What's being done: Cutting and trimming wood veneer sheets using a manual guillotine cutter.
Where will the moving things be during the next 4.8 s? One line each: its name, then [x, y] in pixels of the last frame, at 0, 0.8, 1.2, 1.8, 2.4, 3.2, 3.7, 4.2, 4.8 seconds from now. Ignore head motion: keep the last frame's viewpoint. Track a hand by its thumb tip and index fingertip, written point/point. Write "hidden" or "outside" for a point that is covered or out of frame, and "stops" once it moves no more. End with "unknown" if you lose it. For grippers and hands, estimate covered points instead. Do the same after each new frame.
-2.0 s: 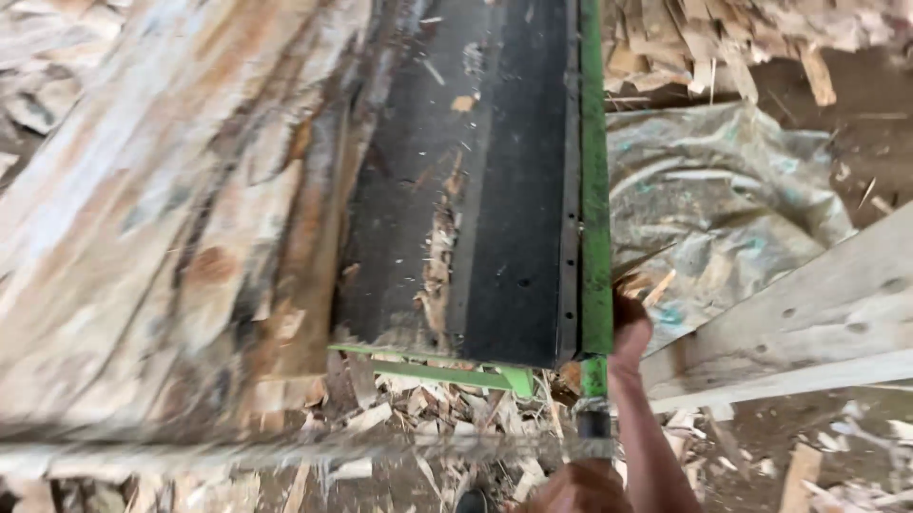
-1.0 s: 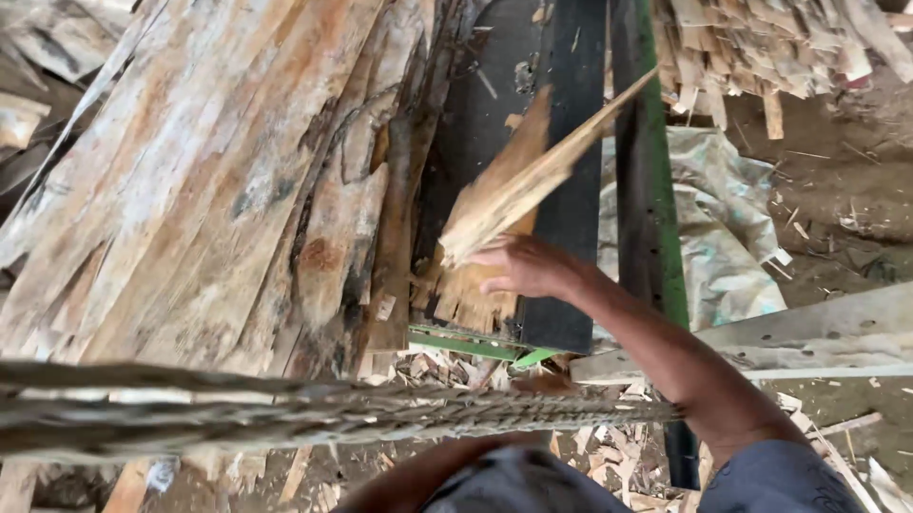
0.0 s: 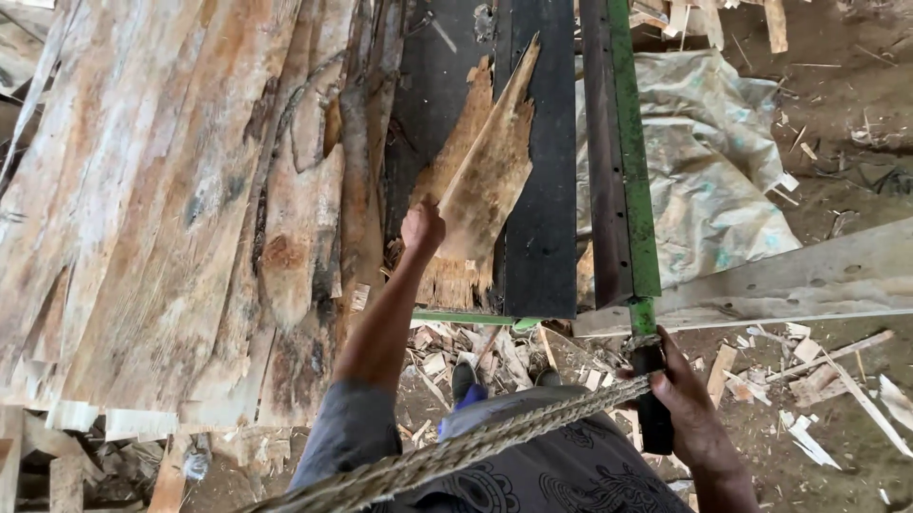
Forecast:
green guillotine blade lever: [622, 164] [636, 171] [630, 173] [631, 172] [659, 176] [628, 188] [631, 187] [638, 177] [643, 184]
pale veneer piece with dark stains: [489, 171] [502, 209] [495, 206] [535, 195] [571, 195] [552, 171] [545, 183] [557, 186] [581, 173]
left hand: [429, 212]/[432, 209] [435, 170]/[448, 167] [426, 164]/[439, 160] [488, 231]/[491, 224] [535, 240]/[531, 231] [524, 222]/[522, 198] [550, 233]/[538, 222] [530, 220]/[526, 212] [570, 213]/[567, 180]
right hand: [655, 374]/[656, 324] [642, 380]/[666, 311] [638, 355]/[655, 313] [635, 372]/[648, 336] [649, 368]/[667, 333] [621, 371]/[641, 346] [620, 372]/[642, 346] [630, 365]/[648, 344] [628, 361]/[648, 340]

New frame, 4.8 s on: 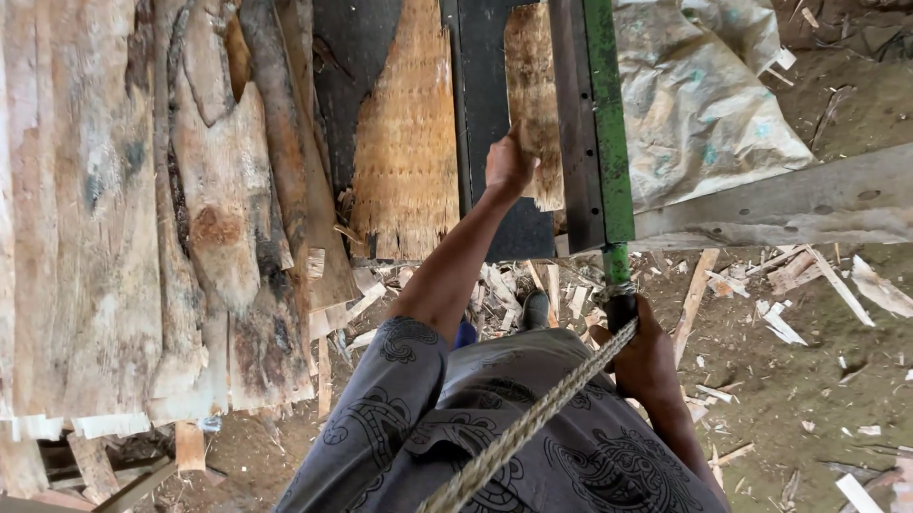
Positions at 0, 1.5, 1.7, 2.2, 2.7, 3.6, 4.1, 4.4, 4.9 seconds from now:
green guillotine blade lever: [599, 121] [589, 130] [592, 128] [587, 132] [597, 137] [592, 142] [600, 137] [590, 128] [581, 102]
pale veneer piece with dark stains: [535, 103] [520, 107] [493, 108] [468, 100] [454, 159] [451, 162] [458, 151] [452, 152] [437, 122]
left hand: [527, 154]/[519, 114] [510, 169]/[505, 117] [502, 170]/[463, 128] [492, 131]/[486, 126] [484, 169]/[473, 165] [476, 167]/[469, 164] [479, 163]/[461, 163] [414, 189]/[405, 132] [394, 115]/[403, 120]
right hand: [595, 329]/[616, 301] [584, 323]/[604, 306] [585, 325]/[605, 307] [593, 335]/[614, 316] [590, 329]/[610, 309] [583, 333]/[603, 317] [591, 340]/[610, 325] [590, 334]/[609, 315] [589, 328]/[614, 302]

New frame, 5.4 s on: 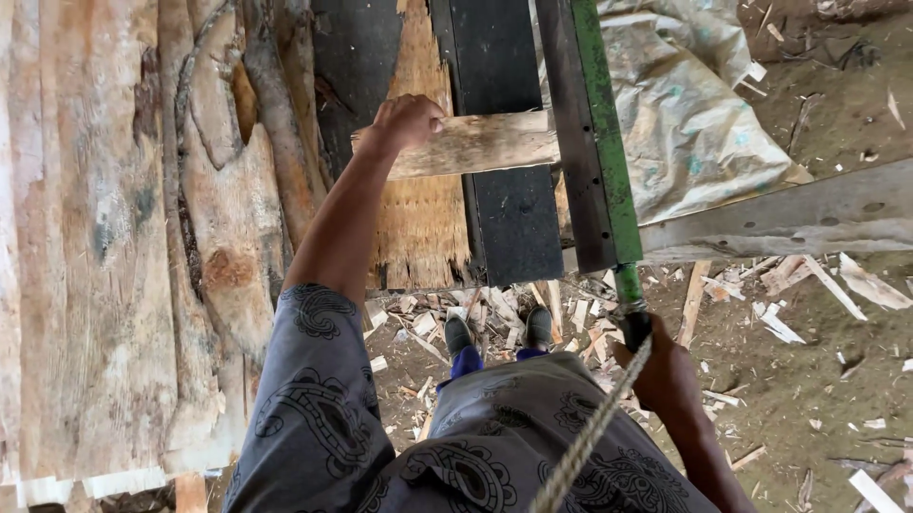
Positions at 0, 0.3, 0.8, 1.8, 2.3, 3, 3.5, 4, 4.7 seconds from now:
green guillotine blade lever: [593, 131] [600, 117] [578, 128] [626, 133] [602, 123] [627, 137] [611, 137] [615, 147] [593, 143]
pale veneer piece with dark stains: [464, 144] [467, 135] [428, 158] hidden hidden hidden hidden hidden hidden
orange-brown veneer piece: [421, 200] [421, 200] [421, 200] [421, 200] [421, 200] [404, 247] [484, 278] [534, 198] [525, 178]
left hand: [440, 126]/[440, 123] [440, 123]/[440, 119] [401, 169]/[391, 166] outside [434, 279]/[415, 264] [476, 223]/[470, 211] [437, 211]/[442, 202] [501, 197]/[490, 175] [506, 187]/[487, 157]
right hand: [618, 347]/[635, 324] [637, 328]/[650, 304] [603, 337]/[627, 316] [634, 352]/[651, 352] [625, 348]/[636, 338] [639, 370]/[656, 356] [637, 379]/[639, 361] [641, 378]/[653, 340] [601, 351]/[610, 329]

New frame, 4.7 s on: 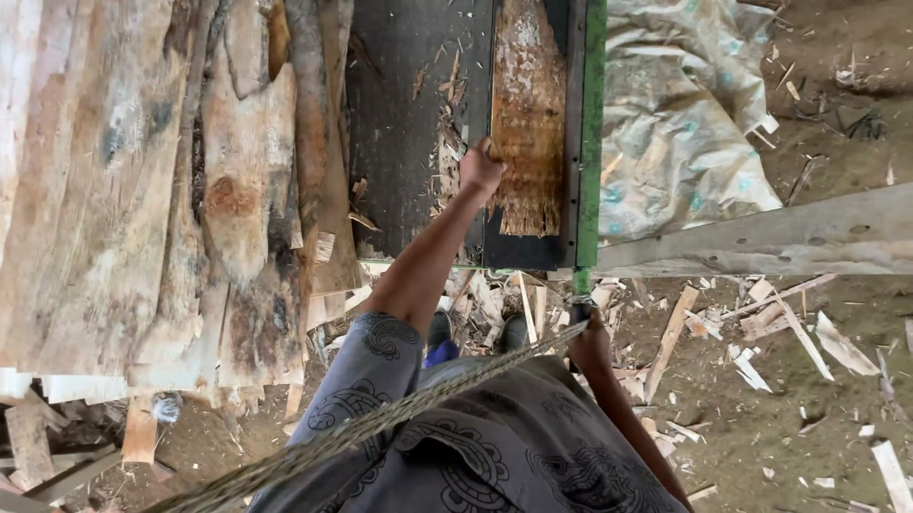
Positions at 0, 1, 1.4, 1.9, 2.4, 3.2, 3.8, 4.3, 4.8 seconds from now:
green guillotine blade lever: [588, 135] [613, 134] [614, 136] [616, 143] [644, 142] [599, 148] [599, 139] [603, 127] [591, 136]
orange-brown veneer piece: [528, 121] [495, 126] [514, 122] [549, 132] [558, 129] [480, 147] [470, 153] [462, 157] [450, 140]
left hand: [504, 167]/[490, 137] [530, 178]/[513, 147] [477, 160]/[486, 168] [515, 177]/[505, 140] [515, 164]/[506, 132] [440, 189]/[443, 163] [431, 139]/[443, 125] [427, 146]/[438, 133] [415, 153]/[421, 146]
right hand: [575, 331]/[585, 312] [591, 333]/[608, 320] [594, 337]/[611, 322] [594, 340]/[612, 323] [631, 334]/[645, 314] [588, 340]/[609, 322] [586, 328]/[602, 302] [593, 317]/[598, 301] [583, 330]/[597, 309]

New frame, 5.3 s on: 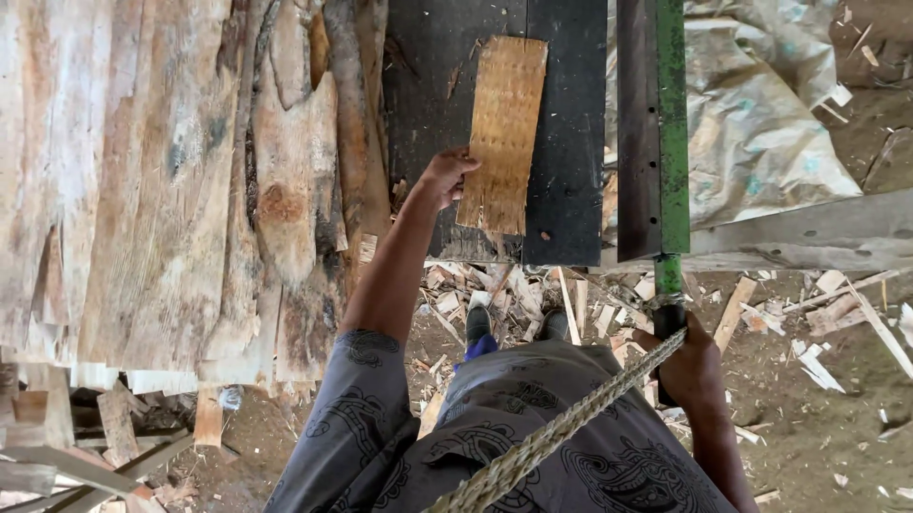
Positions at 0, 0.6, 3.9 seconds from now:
orange-brown veneer piece: [504, 135] [474, 108] hidden
left hand: [477, 161]/[470, 146] [509, 155]/[493, 140] [158, 285]/[134, 270]

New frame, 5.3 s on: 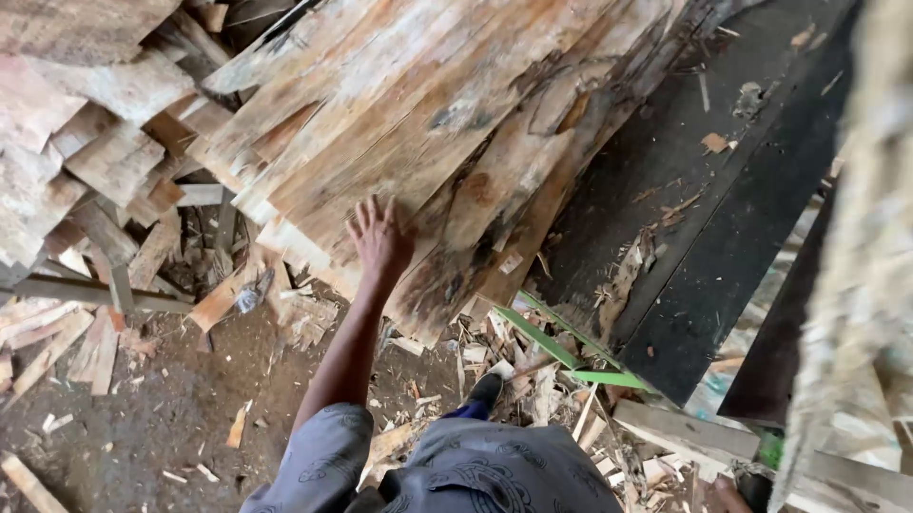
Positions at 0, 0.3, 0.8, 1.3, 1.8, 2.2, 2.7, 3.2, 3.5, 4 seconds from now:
green guillotine blade lever: hidden [839, 299] [825, 236] stops
large split veneer sheet: [407, 107] [416, 95] [411, 118] [434, 96] [437, 93] [445, 103] [508, 168] [539, 193] [554, 200] [576, 204]
left hand: [418, 227]/[395, 193] [368, 207]/[340, 187] [288, 157]/[255, 150] [311, 164]/[268, 138] [257, 135]/[259, 137] [293, 146]/[300, 143] [376, 259]/[385, 253] [421, 289]/[424, 286] [437, 290]/[441, 290] [456, 300]/[458, 292]

